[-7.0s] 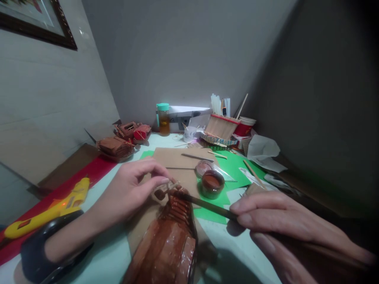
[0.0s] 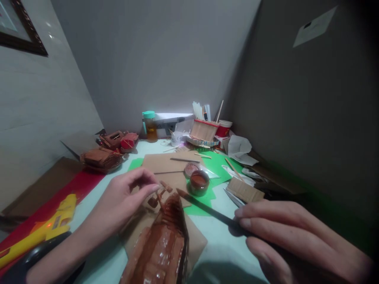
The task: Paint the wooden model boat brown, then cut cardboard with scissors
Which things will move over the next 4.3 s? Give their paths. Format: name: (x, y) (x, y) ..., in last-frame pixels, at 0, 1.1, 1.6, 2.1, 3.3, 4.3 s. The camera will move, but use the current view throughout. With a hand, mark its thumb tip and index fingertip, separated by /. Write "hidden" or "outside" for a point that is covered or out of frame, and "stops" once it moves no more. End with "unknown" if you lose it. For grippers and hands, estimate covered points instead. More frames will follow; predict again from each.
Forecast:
brown wooden model boat: (161, 245) (157, 209) (159, 189) (174, 233) (165, 216) (158, 220)
long dark paintbrush: (258, 234) (377, 195) (368, 179) (329, 192) (251, 193) (250, 197)
left hand: (160, 182)/(156, 186) (159, 152)/(150, 147) (156, 135)/(152, 136) (171, 213)/(169, 219) (167, 229)/(176, 238) (143, 194)/(145, 198)
right hand: (243, 238)/(240, 232) (324, 181)/(326, 184) outside/(356, 172) (347, 175)/(348, 184) (240, 183)/(244, 195) (239, 186)/(242, 200)

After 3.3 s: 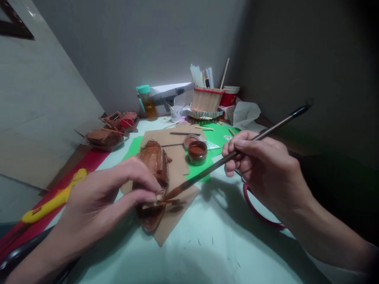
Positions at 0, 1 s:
brown wooden model boat: (153, 177) (145, 180)
left hand: (153, 187)/(158, 192) (127, 157)/(131, 162)

